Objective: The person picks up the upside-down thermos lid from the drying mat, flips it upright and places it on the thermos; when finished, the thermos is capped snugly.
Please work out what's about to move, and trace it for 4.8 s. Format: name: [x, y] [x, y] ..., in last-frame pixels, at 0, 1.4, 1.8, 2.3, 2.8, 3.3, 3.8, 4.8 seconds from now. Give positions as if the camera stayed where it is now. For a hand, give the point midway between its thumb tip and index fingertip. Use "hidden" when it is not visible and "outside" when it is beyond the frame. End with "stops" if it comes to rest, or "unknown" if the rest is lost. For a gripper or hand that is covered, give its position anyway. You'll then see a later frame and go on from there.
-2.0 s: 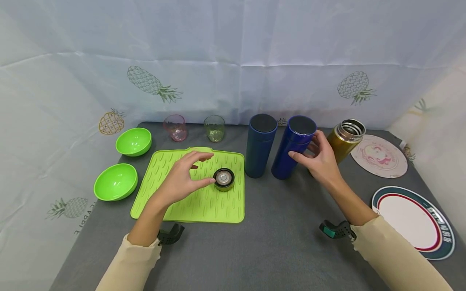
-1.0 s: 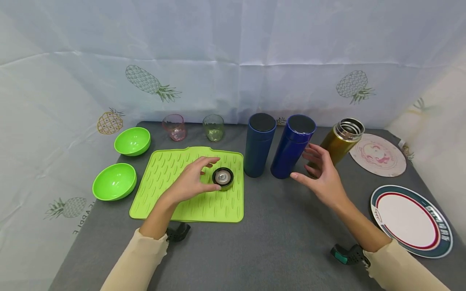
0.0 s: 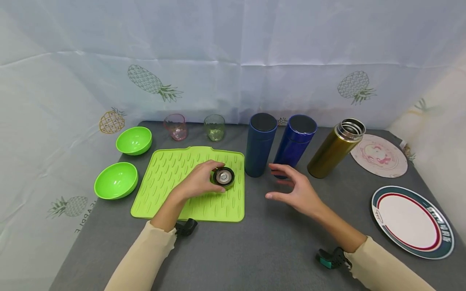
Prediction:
gold thermos lid with steel top: [224, 178] [238, 175] [241, 174] [241, 174] [243, 173] [244, 173] [244, 172] [246, 169]
left hand: [224, 179] [239, 177] [242, 177] [243, 177] [244, 178] [242, 170] stops
right hand: [268, 181] [251, 175] [251, 174] [252, 174] [254, 174] stops

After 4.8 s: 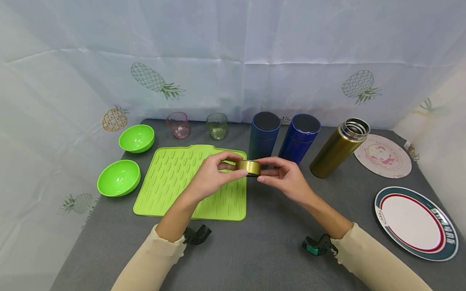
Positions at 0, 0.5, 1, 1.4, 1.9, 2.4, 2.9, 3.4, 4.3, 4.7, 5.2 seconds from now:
gold thermos lid with steel top: [248, 168] [248, 172] [249, 175] [250, 176] [250, 174] [250, 172] [248, 171] [256, 168] [271, 166] [273, 165] [275, 161]
gold thermos bottle: [339, 148] [339, 148] [339, 148] [339, 148] [339, 148] [339, 148] [339, 148] [339, 148] [337, 157] [328, 169] [315, 177]
left hand: [245, 167] [247, 173] [250, 176] [250, 181] [250, 179] [251, 177] [249, 176] [257, 174] [274, 172] [276, 171] [279, 169]
right hand: [259, 172] [258, 176] [261, 180] [262, 182] [286, 182] [333, 175] [363, 160] [352, 140] [346, 150] [334, 165] [319, 174]

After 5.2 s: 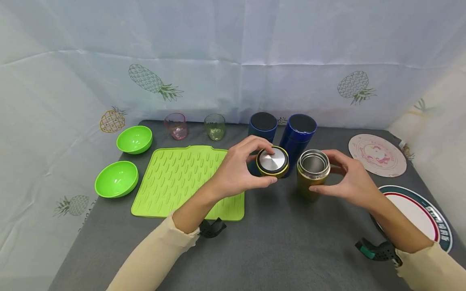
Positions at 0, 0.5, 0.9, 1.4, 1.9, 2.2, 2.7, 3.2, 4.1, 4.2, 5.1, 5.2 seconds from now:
gold thermos lid with steel top: [272, 161] [285, 157] [298, 158] [300, 160] [299, 164] [298, 165] [297, 165] [297, 168] [296, 163] [296, 164] [293, 167] [293, 167]
gold thermos bottle: [311, 176] [307, 178] [306, 180] [307, 181] [305, 182] stops
left hand: [276, 168] [289, 164] [302, 165] [304, 167] [303, 172] [301, 174] [299, 174] [297, 177] [306, 169] [306, 170] [302, 174] [302, 173]
right hand: [316, 173] [310, 174] [310, 173] [309, 173] [307, 176] [306, 176] [304, 178] [305, 180] [304, 177] [304, 178] [302, 180] [302, 181]

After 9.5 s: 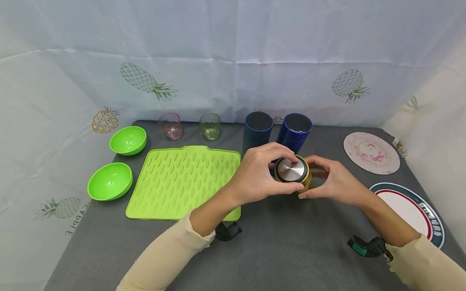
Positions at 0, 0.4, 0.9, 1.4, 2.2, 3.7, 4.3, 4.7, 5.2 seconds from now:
left hand: [300, 176] [299, 176] [296, 176] [295, 177] [297, 180] [299, 182] [296, 184] [297, 186] [299, 182]

